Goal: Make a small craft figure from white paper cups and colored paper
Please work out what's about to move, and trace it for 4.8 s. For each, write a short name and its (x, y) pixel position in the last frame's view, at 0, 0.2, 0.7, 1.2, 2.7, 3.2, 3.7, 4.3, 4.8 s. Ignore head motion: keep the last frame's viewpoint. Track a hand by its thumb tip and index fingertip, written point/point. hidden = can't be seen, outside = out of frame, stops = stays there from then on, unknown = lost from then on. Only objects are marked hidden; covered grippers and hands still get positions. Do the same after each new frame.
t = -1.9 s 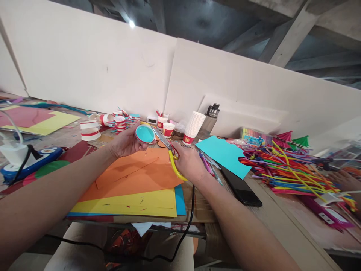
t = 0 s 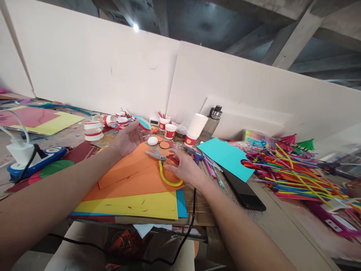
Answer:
scissors with yellow and red handles: (165, 164) (166, 166) (166, 166) (166, 166) (168, 163) (176, 156) (185, 148) (184, 151) (183, 153)
cut paper cup with teal paper disc: (144, 124) (145, 125) (148, 127) (151, 132) (156, 135) (154, 135) (153, 136) (155, 148) (165, 152)
left hand: (139, 121)/(143, 123) (140, 121)/(143, 124) (146, 125)/(147, 126) (147, 127)/(152, 125) (157, 144)/(159, 125) (151, 135)/(156, 125) (147, 135)/(156, 127) (157, 142)/(164, 138) (163, 141)/(172, 142)
right hand: (166, 166)/(168, 152) (172, 155)/(173, 155) (177, 171)/(179, 172) (171, 165)/(172, 171) (171, 169)/(174, 156) unknown

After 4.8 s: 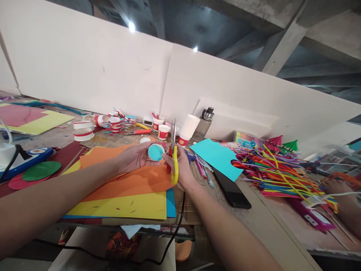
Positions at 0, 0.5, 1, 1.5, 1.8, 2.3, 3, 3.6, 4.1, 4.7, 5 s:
scissors with yellow and red handles: (173, 154) (174, 155) (168, 161) (167, 163) (166, 163) (166, 163) (167, 161) stops
cut paper cup with teal paper disc: (155, 153) (146, 139) (144, 138) (144, 140) (144, 141) (144, 141) (143, 139) (144, 140) stops
left hand: (154, 142)/(162, 143) (143, 133)/(150, 129) (143, 135)/(151, 128) (145, 138)/(152, 132) (145, 139)/(152, 132) (145, 137)/(152, 132) (142, 135)/(150, 129) (143, 136)/(153, 129) (144, 137)/(154, 131) stops
right hand: (160, 154)/(169, 147) (162, 153)/(164, 153) (157, 162)/(167, 169) (157, 162)/(165, 171) (155, 163)/(165, 172) (156, 162)/(165, 172) (158, 161)/(165, 168) stops

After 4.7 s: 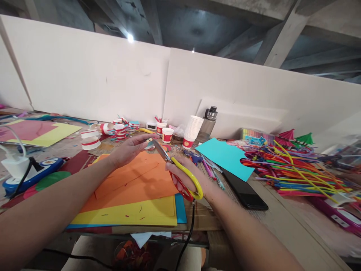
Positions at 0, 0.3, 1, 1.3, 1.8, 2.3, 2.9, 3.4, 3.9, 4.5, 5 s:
left hand: (149, 143)/(159, 136) (149, 142)/(159, 135) (149, 143)/(158, 136) (149, 143)/(158, 136) (149, 142)/(158, 135) (149, 142)/(158, 135) (150, 143)/(159, 136) (153, 144)/(158, 137) (150, 141)/(148, 140) (152, 144)/(150, 146) (151, 144)/(147, 150)
right hand: (166, 165)/(174, 174) (166, 166)/(173, 174) (165, 165)/(172, 175) (166, 165)/(172, 175) (165, 164)/(172, 174) (165, 165)/(172, 174) (165, 163)/(172, 175) (164, 164)/(171, 176) (169, 161)/(172, 166) (178, 162)/(172, 151) (178, 162)/(172, 153)

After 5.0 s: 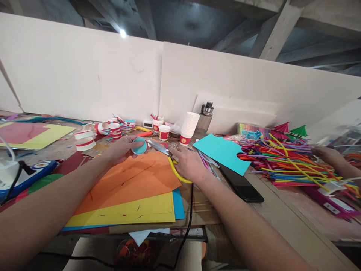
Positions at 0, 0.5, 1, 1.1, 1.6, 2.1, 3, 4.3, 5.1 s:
left hand: (147, 142)/(143, 148) (148, 144)/(148, 149) (148, 147)/(150, 150) (148, 147)/(149, 150) (147, 143)/(147, 151) (147, 145)/(145, 153) (149, 144)/(149, 149) (147, 141)/(146, 141) (147, 142)/(145, 144)
right hand: (175, 159)/(169, 150) (174, 160)/(169, 152) (172, 161)/(167, 154) (172, 160)/(167, 154) (172, 160)/(168, 154) (170, 160)/(167, 154) (176, 163)/(172, 161) (174, 161)/(168, 150) (173, 159)/(168, 149)

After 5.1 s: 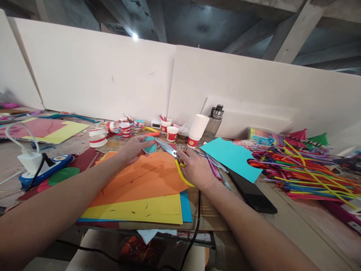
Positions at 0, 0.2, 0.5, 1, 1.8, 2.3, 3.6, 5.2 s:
scissors with yellow and red handles: (178, 158) (178, 159) (178, 158) (179, 158) (179, 159) (179, 159) (178, 161) (180, 170)
cut paper cup with teal paper disc: (149, 145) (150, 145) (150, 146) (150, 145) (150, 146) (150, 146) (149, 147) (144, 141)
left hand: (158, 142)/(154, 144) (157, 143)/(155, 144) (158, 143)/(156, 144) (158, 144)/(156, 142) (158, 141)/(155, 145) (158, 141)/(155, 146) (156, 141)/(154, 146) (147, 134)/(148, 137)
right hand: (182, 160)/(177, 151) (182, 160)/(177, 151) (182, 162)/(176, 151) (181, 161)/(177, 150) (183, 161)/(177, 150) (181, 161)/(176, 151) (180, 164)/(176, 153) (182, 174)/(179, 169)

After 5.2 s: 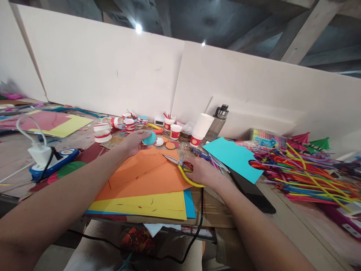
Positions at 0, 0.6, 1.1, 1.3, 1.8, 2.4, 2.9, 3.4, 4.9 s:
cut paper cup with teal paper disc: (149, 139) (147, 136) (148, 135) (148, 136) (149, 137) (147, 135) (148, 134) (154, 133) (159, 130)
white paper cup bottom: (159, 142) (159, 142) (159, 142) (159, 142) (159, 142) (159, 142) (160, 128) (159, 135) (162, 135)
left hand: (152, 132)/(153, 135) (149, 131)/(150, 131) (149, 135)/(151, 131) (149, 136)/(151, 132) (151, 136)/(151, 133) (149, 130)/(148, 131) (150, 131)/(151, 131) (156, 130)/(161, 128) (157, 131)/(162, 128)
right hand: (186, 172)/(183, 167) (169, 142)/(167, 138) (165, 144)/(159, 137) (164, 144)/(160, 136) (168, 139)/(167, 130) (158, 144)/(158, 135) (159, 133)/(162, 122) (160, 142)/(161, 127) (160, 140)/(166, 132)

